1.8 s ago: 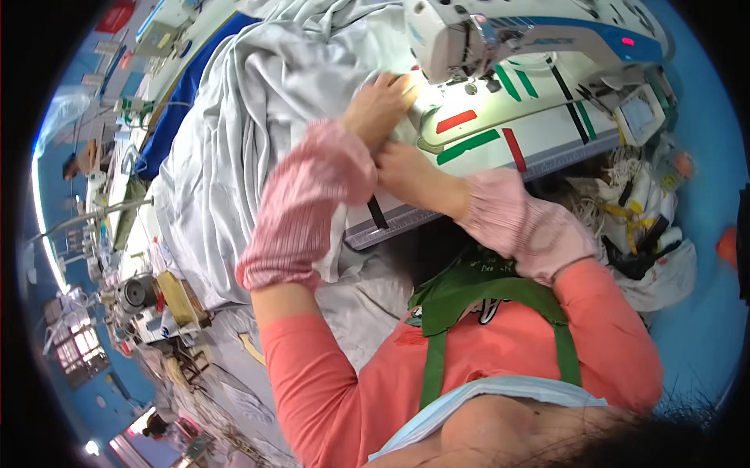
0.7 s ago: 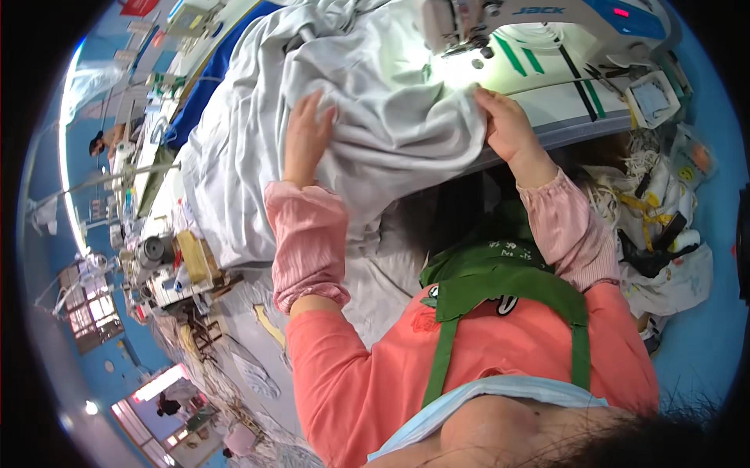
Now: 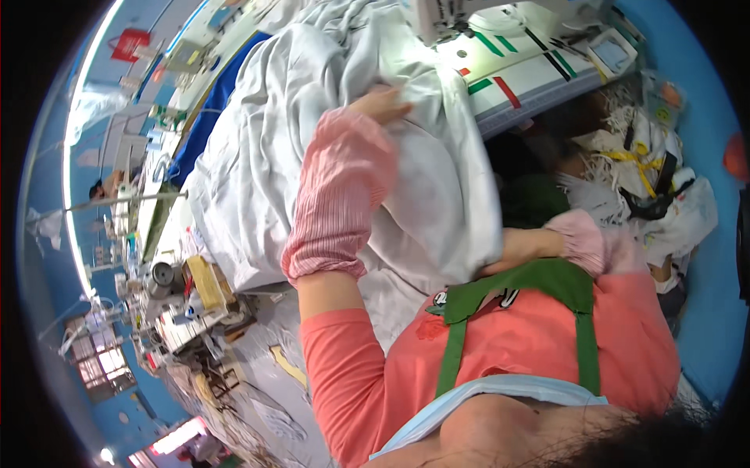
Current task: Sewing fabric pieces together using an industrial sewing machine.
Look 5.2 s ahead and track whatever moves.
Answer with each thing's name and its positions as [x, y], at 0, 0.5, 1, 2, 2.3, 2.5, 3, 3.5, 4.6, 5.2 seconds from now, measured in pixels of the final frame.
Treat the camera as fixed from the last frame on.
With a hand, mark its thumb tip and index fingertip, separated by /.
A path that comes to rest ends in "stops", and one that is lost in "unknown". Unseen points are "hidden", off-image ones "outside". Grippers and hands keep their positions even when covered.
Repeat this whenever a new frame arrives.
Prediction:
large light gray fabric: [340, 158] [362, 130] [361, 115] [353, 123] [351, 124] [352, 124] [354, 120] [353, 127] [342, 115] [346, 111]
left hand: [407, 102]/[397, 85] [283, 149]/[278, 153] [424, 99]/[426, 95] [406, 125]/[403, 108] stops
right hand: [477, 278]/[460, 268] [507, 161]/[511, 136] [501, 168]/[506, 142] [508, 181]/[511, 154] [514, 187]/[516, 168] [512, 187]/[515, 171] [512, 183]/[518, 172] stops

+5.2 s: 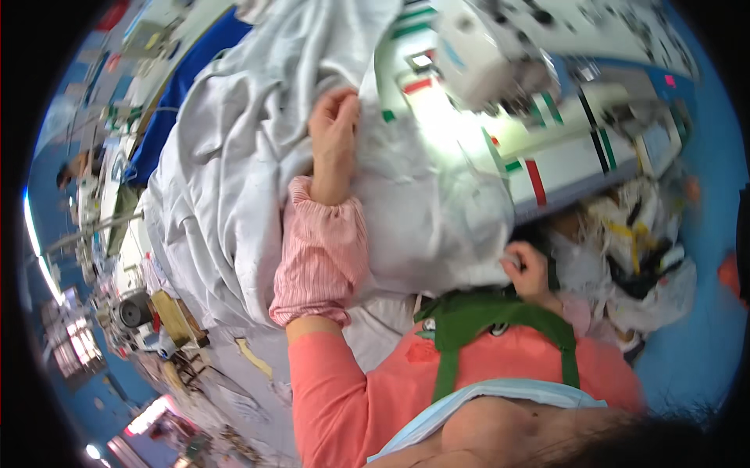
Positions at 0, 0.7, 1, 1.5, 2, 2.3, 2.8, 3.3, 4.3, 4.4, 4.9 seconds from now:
large light gray fabric: [311, 170] [363, 206] [340, 203] [338, 179] [331, 181] [333, 177] [348, 177] [339, 179] [328, 193] [337, 188] [337, 207]
left hand: [355, 98]/[355, 95] [378, 192]/[368, 164] [464, 184]/[472, 156] [454, 154]/[452, 128] [415, 100]/[407, 84] [403, 82]/[405, 61] [450, 171]/[443, 137] [397, 105]/[391, 77] [395, 133]/[388, 100] [410, 166]/[394, 129] [279, 148]/[262, 131]
right hand: [501, 262]/[507, 250] [489, 266]/[487, 252] [478, 288]/[480, 284] [492, 262]/[492, 262] [483, 252]/[493, 260] [487, 256]/[489, 261] [491, 274]/[488, 277] [486, 263]/[485, 268] [473, 299]/[472, 284] [476, 308]/[473, 284] [495, 286]/[499, 271]

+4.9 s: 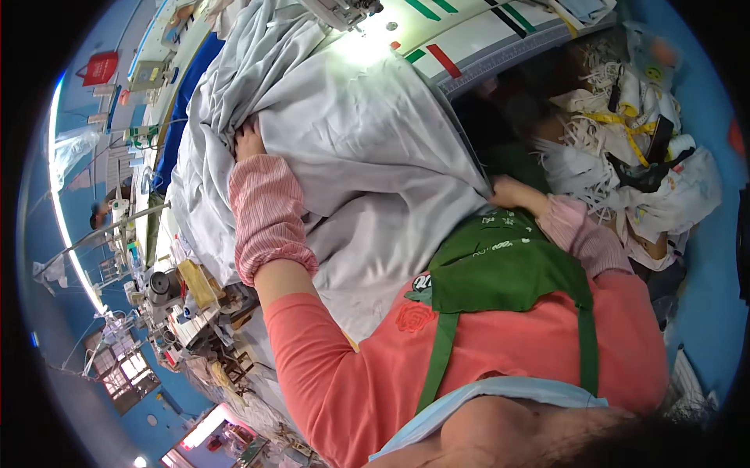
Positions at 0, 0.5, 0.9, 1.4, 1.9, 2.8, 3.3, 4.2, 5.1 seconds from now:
large light gray fabric: [311, 146] [313, 141] [318, 137] [322, 133] [319, 137] [312, 123] [310, 120] [295, 124] [299, 127]
left hand: [263, 117]/[250, 109] [256, 137]/[251, 125] [254, 136]/[250, 126] [331, 141]/[310, 125] [301, 126]/[286, 109] [300, 107]/[283, 92] [285, 79]/[271, 69] [270, 54]/[255, 52] [294, 96]/[280, 85]
right hand: [481, 200]/[486, 188] [441, 143]/[440, 130] [469, 163]/[468, 147] [448, 144]/[450, 121] [453, 189]/[448, 178] [468, 186]/[476, 186] [456, 177]/[456, 180] [446, 211]/[446, 214] [469, 201]/[469, 197]

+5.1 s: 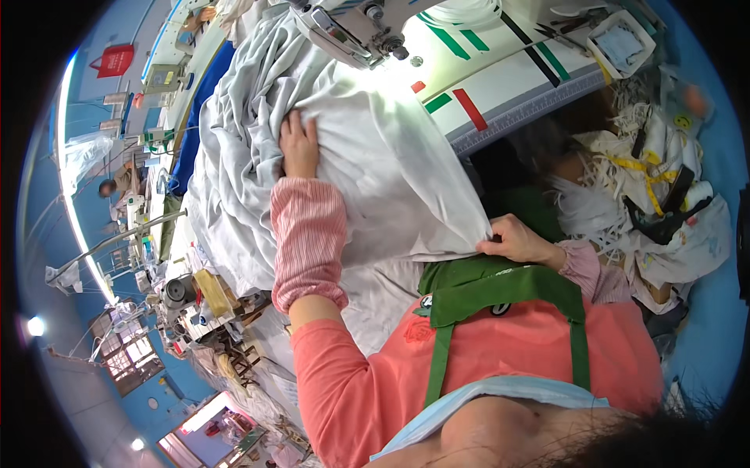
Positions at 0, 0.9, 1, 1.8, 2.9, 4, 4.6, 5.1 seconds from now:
large light gray fabric: [322, 158] [329, 147] [330, 146] [339, 160] [338, 150] [322, 144] [306, 153] [302, 169]
left hand: [318, 120]/[305, 106] [384, 136]/[384, 114] [379, 142]/[376, 120] [413, 164]/[412, 148] [416, 140]/[419, 117] [418, 127]/[419, 105] [389, 99]/[388, 85] [340, 147]/[325, 130]
right hand: [483, 248]/[484, 242] [482, 236]/[488, 226] [483, 237]/[488, 228] [486, 272]/[488, 261] [492, 253]/[513, 250] [469, 194]/[482, 198] [454, 160]/[458, 168] [433, 198]/[426, 193]

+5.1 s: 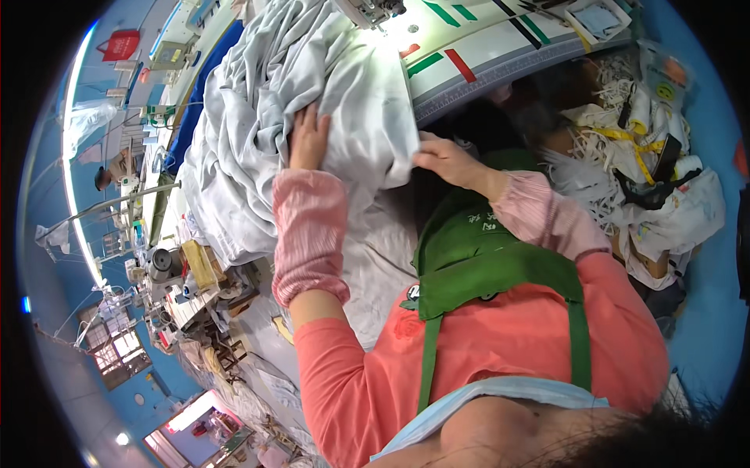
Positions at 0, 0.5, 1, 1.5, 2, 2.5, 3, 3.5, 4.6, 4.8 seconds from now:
large light gray fabric: [293, 131] [319, 119] [307, 102] [303, 108] [301, 114] [300, 111] [296, 110] [288, 113] [292, 111] [292, 107]
left hand: [330, 115]/[316, 100] [368, 85]/[364, 69] [409, 87]/[407, 66] [390, 57]/[388, 51] [410, 84]/[396, 84] [397, 81]/[394, 84] [383, 78]/[385, 82] [352, 121]/[354, 122] [387, 62]/[390, 52] [372, 59]/[372, 48]
right hand: [421, 155]/[414, 152] [463, 165]/[463, 169] [443, 154]/[439, 141] [429, 151]/[427, 136] [442, 155]/[440, 138] [443, 101]/[439, 90] [398, 61]/[408, 55] [389, 86]/[397, 74] [462, 95]/[452, 88] [448, 140]/[434, 138]

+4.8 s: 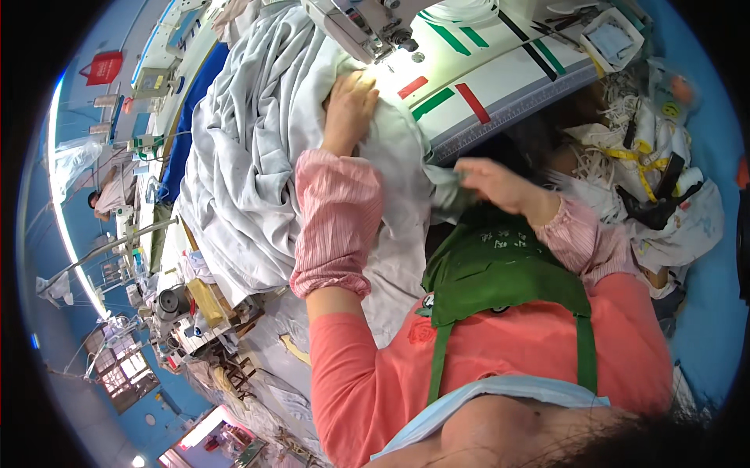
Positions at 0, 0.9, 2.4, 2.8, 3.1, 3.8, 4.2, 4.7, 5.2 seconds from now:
large light gray fabric: [293, 152] [299, 154] [295, 152] [298, 149] [301, 148] [306, 167] [303, 182] [360, 231] [355, 210]
left hand: [375, 91]/[373, 78] [374, 65]/[368, 47] [370, 58]/[357, 34] [367, 61]/[356, 36] [365, 58]/[355, 35] [421, 205]/[411, 194] [416, 213]/[410, 206] [470, 282]/[465, 287] [497, 270]/[480, 278]
right hand: [461, 184]/[446, 180] [418, 110]/[411, 93] [402, 59]/[405, 48] [416, 92]/[408, 90] [424, 89]/[418, 88] [446, 173]/[442, 165] [458, 202]/[457, 199] [501, 276]/[496, 270] [495, 297]/[501, 289]

